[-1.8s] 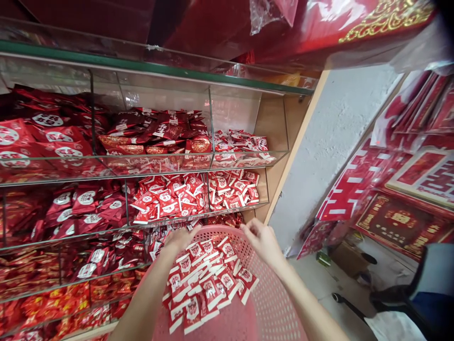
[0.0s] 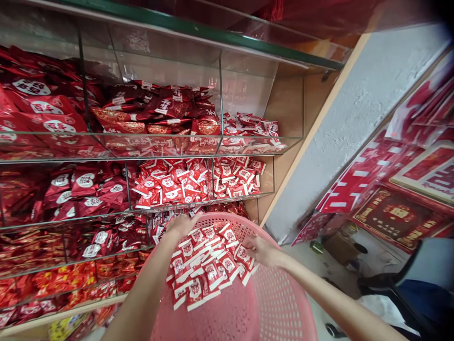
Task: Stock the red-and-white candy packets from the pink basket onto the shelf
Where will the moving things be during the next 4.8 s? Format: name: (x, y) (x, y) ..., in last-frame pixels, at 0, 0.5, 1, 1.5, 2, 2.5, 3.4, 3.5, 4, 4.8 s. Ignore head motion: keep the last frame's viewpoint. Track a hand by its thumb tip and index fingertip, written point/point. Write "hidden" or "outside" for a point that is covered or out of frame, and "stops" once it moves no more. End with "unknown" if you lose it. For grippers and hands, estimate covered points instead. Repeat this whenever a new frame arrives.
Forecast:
right hand: (250, 252)/(243, 251) (248, 260)/(246, 252) (247, 188)/(244, 185) (250, 184)/(248, 187) (239, 245)/(246, 248) (240, 264)/(240, 261) (237, 261)/(240, 257) (240, 255)/(242, 254) (244, 177)/(246, 173) (227, 270)/(227, 268)

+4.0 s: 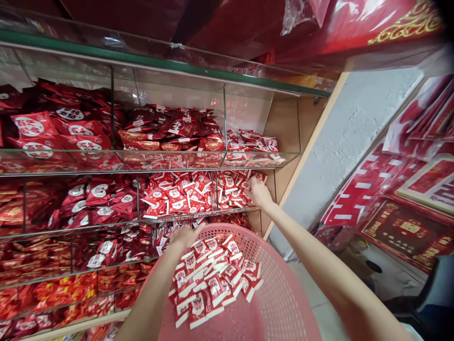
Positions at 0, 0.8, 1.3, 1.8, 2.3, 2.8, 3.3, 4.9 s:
right hand: (247, 188)/(248, 184) (231, 283)/(231, 281) (215, 285)/(215, 277) (209, 277)/(216, 272) (247, 198)/(247, 191) (245, 199)/(247, 191) (242, 202)/(245, 191) (228, 219)/(230, 225)

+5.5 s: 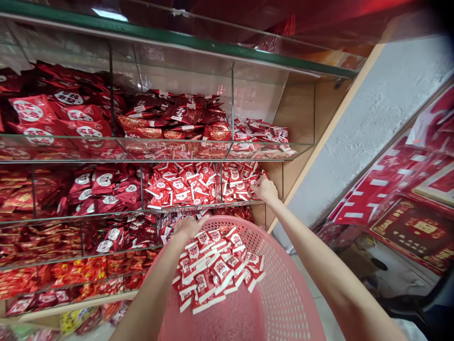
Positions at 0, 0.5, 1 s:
red-and-white candy packet: (255, 184) (245, 190) (185, 171)
right hand: (253, 186)/(256, 183) (248, 193)/(255, 190) (182, 173)/(188, 168)

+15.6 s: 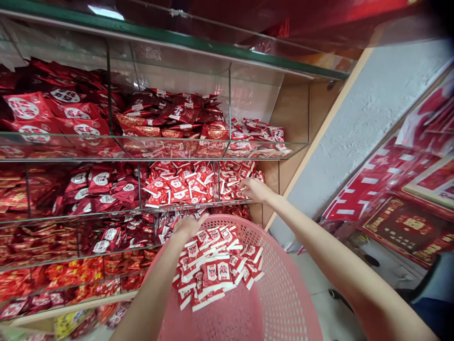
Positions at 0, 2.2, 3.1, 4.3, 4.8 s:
right hand: (244, 191)/(241, 190) (241, 273)/(242, 266) (236, 256)/(237, 256) (249, 202)/(250, 205) (232, 163)/(235, 161)

